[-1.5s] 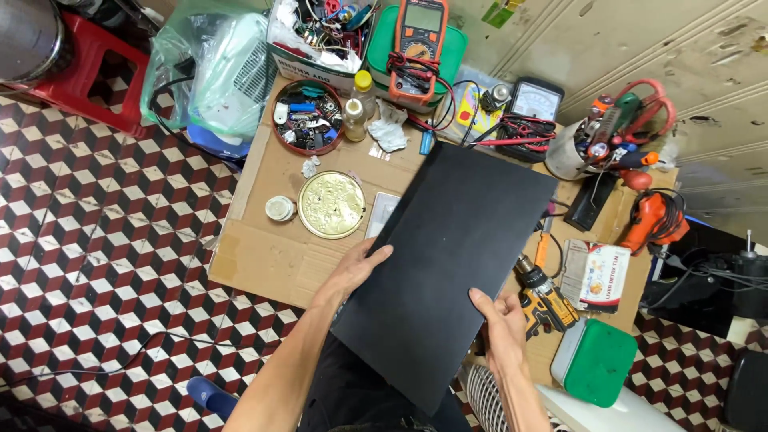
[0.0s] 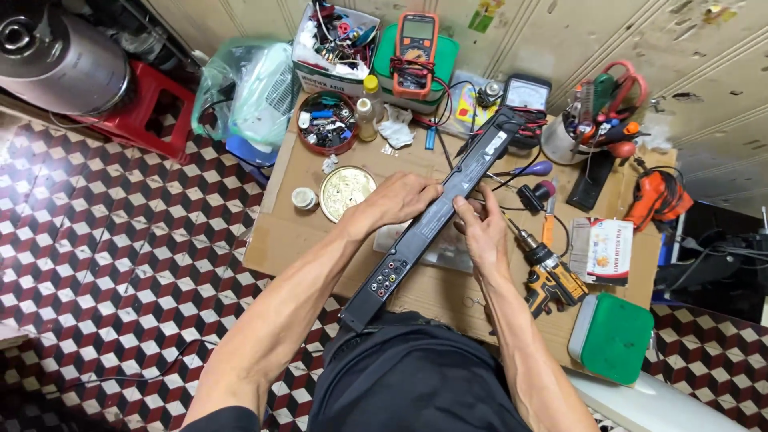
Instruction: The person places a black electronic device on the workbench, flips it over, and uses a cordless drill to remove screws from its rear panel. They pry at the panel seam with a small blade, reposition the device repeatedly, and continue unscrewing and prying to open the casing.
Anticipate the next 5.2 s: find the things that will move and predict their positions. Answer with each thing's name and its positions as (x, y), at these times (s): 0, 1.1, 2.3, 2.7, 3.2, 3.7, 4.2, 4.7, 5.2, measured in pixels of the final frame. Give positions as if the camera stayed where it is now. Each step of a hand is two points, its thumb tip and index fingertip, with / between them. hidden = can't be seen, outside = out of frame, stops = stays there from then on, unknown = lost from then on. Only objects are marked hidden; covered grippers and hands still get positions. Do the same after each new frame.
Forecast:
black DVD player: (434, 218) (441, 205) (449, 198) (442, 207) (439, 209) (437, 209) (432, 211) (434, 211) (430, 219)
knife with orange handle: (548, 226) (548, 226) (471, 288) (448, 293) (447, 295) (443, 301) (441, 302) (440, 296) (447, 296)
left hand: (439, 192)/(435, 199) (384, 271)/(380, 255) (379, 271)/(373, 261) (394, 285)/(368, 265) (393, 292)/(371, 262) (393, 290)/(372, 261) (391, 292)/(371, 260) (383, 277)/(380, 257) (385, 254)/(382, 245)
right hand: (458, 203)/(475, 184) (537, 234)/(537, 235) (499, 299)/(488, 295) (455, 296)/(442, 289) (453, 294)/(440, 295) (447, 299)/(437, 305) (446, 295)/(434, 304) (444, 295)/(435, 291) (448, 290)/(437, 300)

